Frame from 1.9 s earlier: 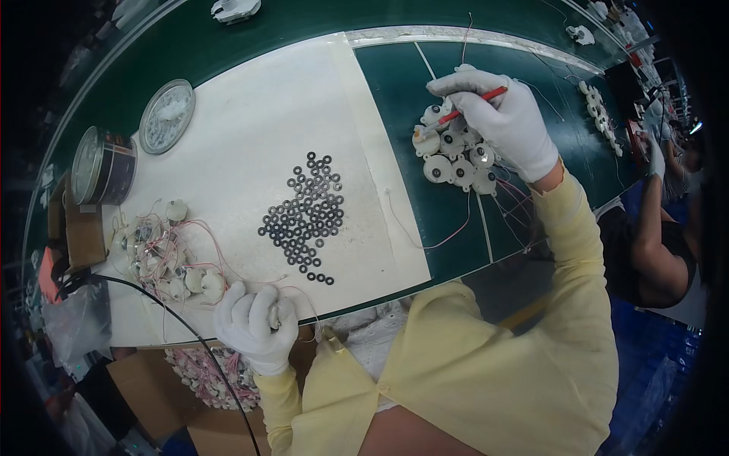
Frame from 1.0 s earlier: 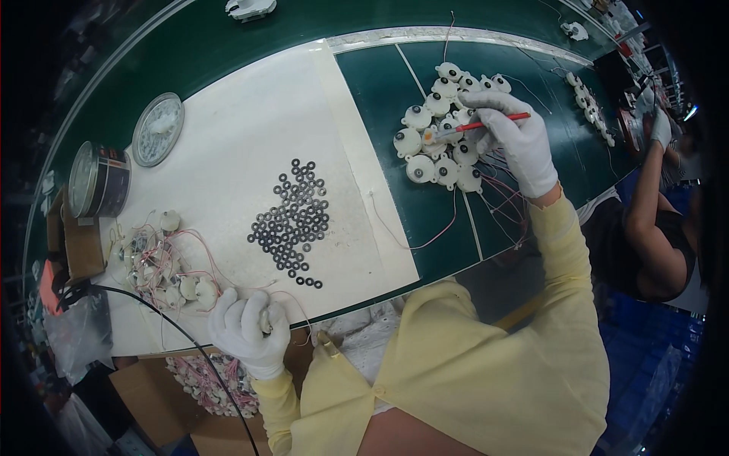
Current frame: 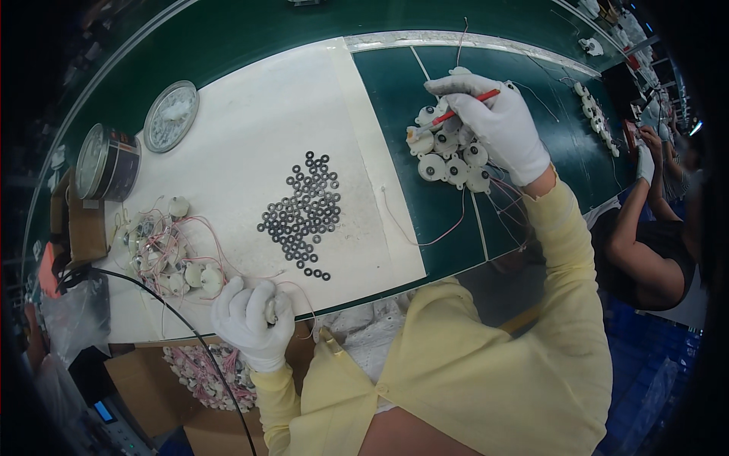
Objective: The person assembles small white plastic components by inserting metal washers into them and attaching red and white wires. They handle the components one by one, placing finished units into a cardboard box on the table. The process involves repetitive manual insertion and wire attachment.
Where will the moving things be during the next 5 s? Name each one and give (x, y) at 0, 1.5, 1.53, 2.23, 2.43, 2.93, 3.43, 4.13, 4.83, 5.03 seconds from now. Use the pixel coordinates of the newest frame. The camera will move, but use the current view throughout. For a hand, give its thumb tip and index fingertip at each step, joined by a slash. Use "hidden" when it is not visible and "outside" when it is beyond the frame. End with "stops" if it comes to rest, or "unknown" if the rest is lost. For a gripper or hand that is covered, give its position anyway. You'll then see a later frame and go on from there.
small red-handled brush: (452, 113) (500, 166) (498, 168) (523, 151) (515, 148) (512, 146) (516, 148) (527, 151) (503, 128) (512, 129)
right hand: (449, 98)/(426, 87) (512, 156)/(494, 132) (510, 156)/(492, 133) (541, 143)/(517, 129) (539, 134)/(511, 129) (533, 133)/(510, 128) (523, 139)/(506, 119) (534, 141)/(517, 119) (512, 118)/(494, 104) (519, 119)/(501, 103)

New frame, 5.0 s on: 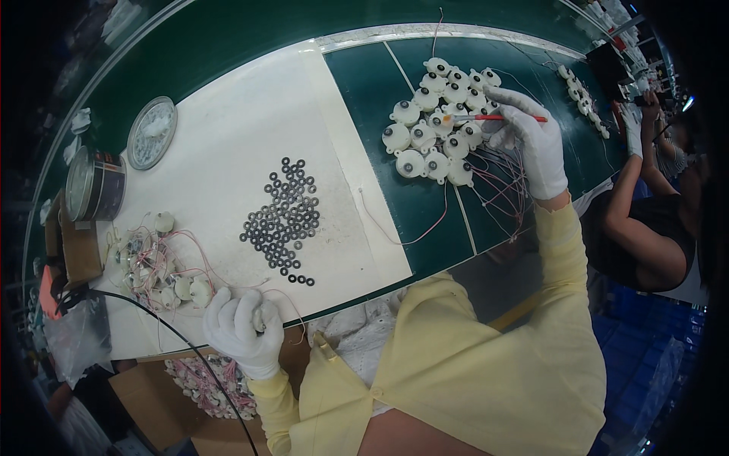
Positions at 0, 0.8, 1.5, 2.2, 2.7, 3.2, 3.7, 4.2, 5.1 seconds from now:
small red-handled brush: (494, 117) (475, 82) (480, 79) (489, 73) (478, 71) (481, 63) (481, 67) (487, 61) (489, 72)
right hand: (500, 106)/(481, 92) (487, 71)/(462, 60) (489, 69)/(466, 56) (497, 62)/(477, 50) (485, 61)/(465, 53) (490, 55)/(472, 43) (488, 59)/(469, 51) (488, 54)/(471, 42) (495, 63)/(477, 51)

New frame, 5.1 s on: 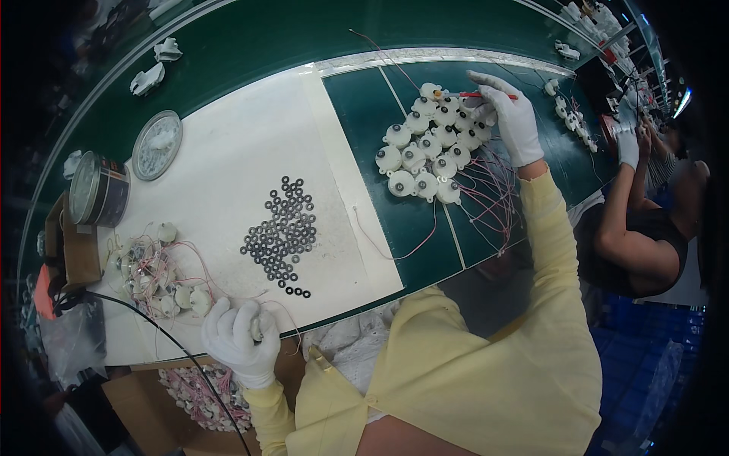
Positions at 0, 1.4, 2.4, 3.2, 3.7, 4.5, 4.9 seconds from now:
small red-handled brush: (477, 95) (489, 112) (505, 115) (486, 107) (486, 108) (489, 117) (489, 120)
right hand: (483, 86)/(466, 75) (485, 118)/(469, 108) (504, 109)/(483, 101) (496, 88)/(475, 98) (495, 89)/(475, 98) (503, 90)/(482, 104) (502, 96)/(480, 106)

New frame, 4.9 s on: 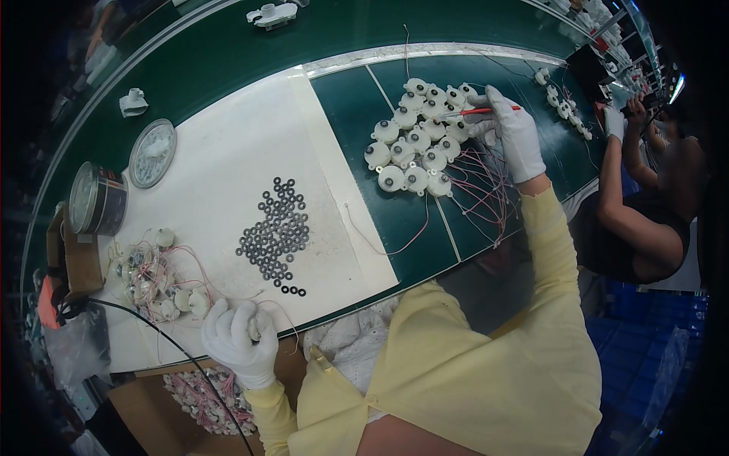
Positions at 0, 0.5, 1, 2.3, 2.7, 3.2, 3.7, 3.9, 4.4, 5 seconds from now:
small red-handled brush: (478, 112) (485, 117) (489, 120) (494, 130) (489, 143) (497, 145) (506, 141) (503, 131) (504, 134) (509, 132)
right hand: (490, 87)/(469, 99) (495, 99)/(475, 106) (496, 106)/(478, 111) (503, 115)/(485, 118) (500, 126)/(479, 131) (507, 132)/(487, 135) (517, 130)/(497, 129) (516, 117)/(496, 119) (516, 120)/(497, 123) (522, 119)/(501, 120)

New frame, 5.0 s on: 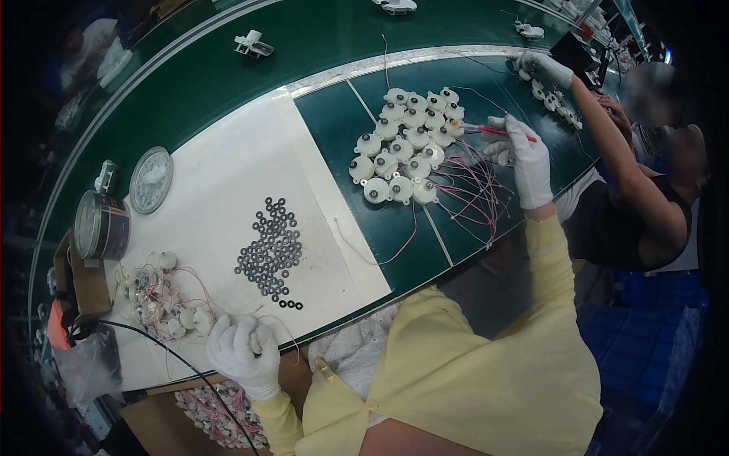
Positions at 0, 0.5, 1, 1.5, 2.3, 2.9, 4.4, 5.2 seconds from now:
small red-handled brush: (494, 131) (474, 114) (471, 114) (482, 100) (473, 105) (480, 109) (495, 104) (512, 108)
right hand: (505, 117)/(486, 120) (479, 97)/(462, 105) (478, 97)/(460, 104) (485, 82)/(468, 88) (479, 90)/(464, 95) (485, 95)/(470, 98) (504, 89)/(489, 94) (524, 95)/(506, 97)

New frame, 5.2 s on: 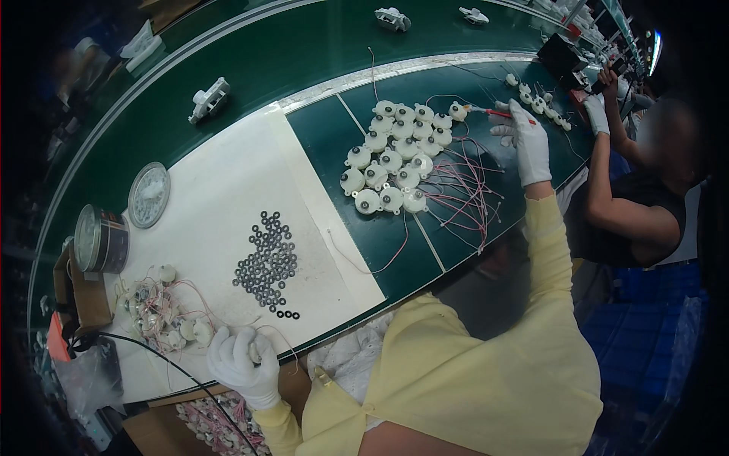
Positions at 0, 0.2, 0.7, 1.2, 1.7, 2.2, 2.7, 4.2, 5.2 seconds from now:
small red-handled brush: (499, 113) (488, 93) (480, 109) (478, 117) (480, 115) (485, 131) (476, 146) (161, 211) (177, 200)
white plastic motor with wires: (254, 352) (254, 352) (254, 351) (253, 352) (253, 353) (255, 351) (254, 352) (216, 347) (227, 322)
left hand: (253, 336)/(248, 332) (253, 335)/(248, 331) (252, 338)/(249, 333) (250, 338)/(247, 332) (250, 338)/(246, 332) (252, 337)/(247, 333) (249, 339)/(245, 332) (255, 323)/(240, 313) (170, 397)/(156, 371)
right hand: (510, 100)/(494, 103) (509, 85)/(487, 85) (500, 93)/(478, 97) (492, 102)/(473, 108) (496, 99)/(476, 103) (498, 124)/(478, 120) (484, 155)/(465, 142) (191, 174)/(166, 182) (334, 297)/(316, 250)

